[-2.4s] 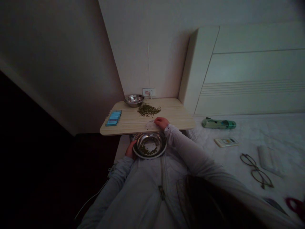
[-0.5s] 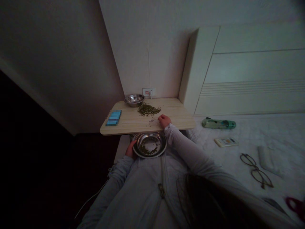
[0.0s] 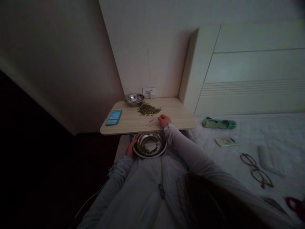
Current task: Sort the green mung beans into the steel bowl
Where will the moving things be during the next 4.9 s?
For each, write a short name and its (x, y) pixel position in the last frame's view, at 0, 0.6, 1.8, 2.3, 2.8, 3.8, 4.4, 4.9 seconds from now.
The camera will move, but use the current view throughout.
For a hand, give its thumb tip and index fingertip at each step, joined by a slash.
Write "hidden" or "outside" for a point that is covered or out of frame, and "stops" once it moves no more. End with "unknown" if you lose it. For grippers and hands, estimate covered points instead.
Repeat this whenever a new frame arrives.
clear plastic scraper: (154, 122) (154, 121) (153, 122) (152, 122) (151, 122) (152, 121) (138, 124) (149, 124)
right hand: (159, 118)/(158, 120) (159, 118)/(159, 120) (158, 120)/(157, 122) (156, 119)/(155, 120) (156, 120)/(155, 121) (156, 118)/(155, 119) (140, 124)/(142, 123) (149, 124)/(150, 121)

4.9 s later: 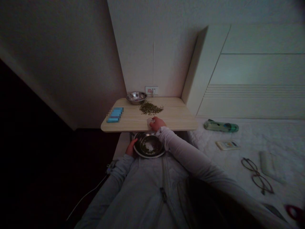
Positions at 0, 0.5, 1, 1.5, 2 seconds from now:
clear plastic scraper: (150, 123) (154, 125) (156, 123) (162, 122) (168, 117)
right hand: (151, 124)/(152, 120) (156, 125)/(156, 122) (160, 126)/(160, 123) (166, 123)/(165, 121) (171, 117)/(171, 115)

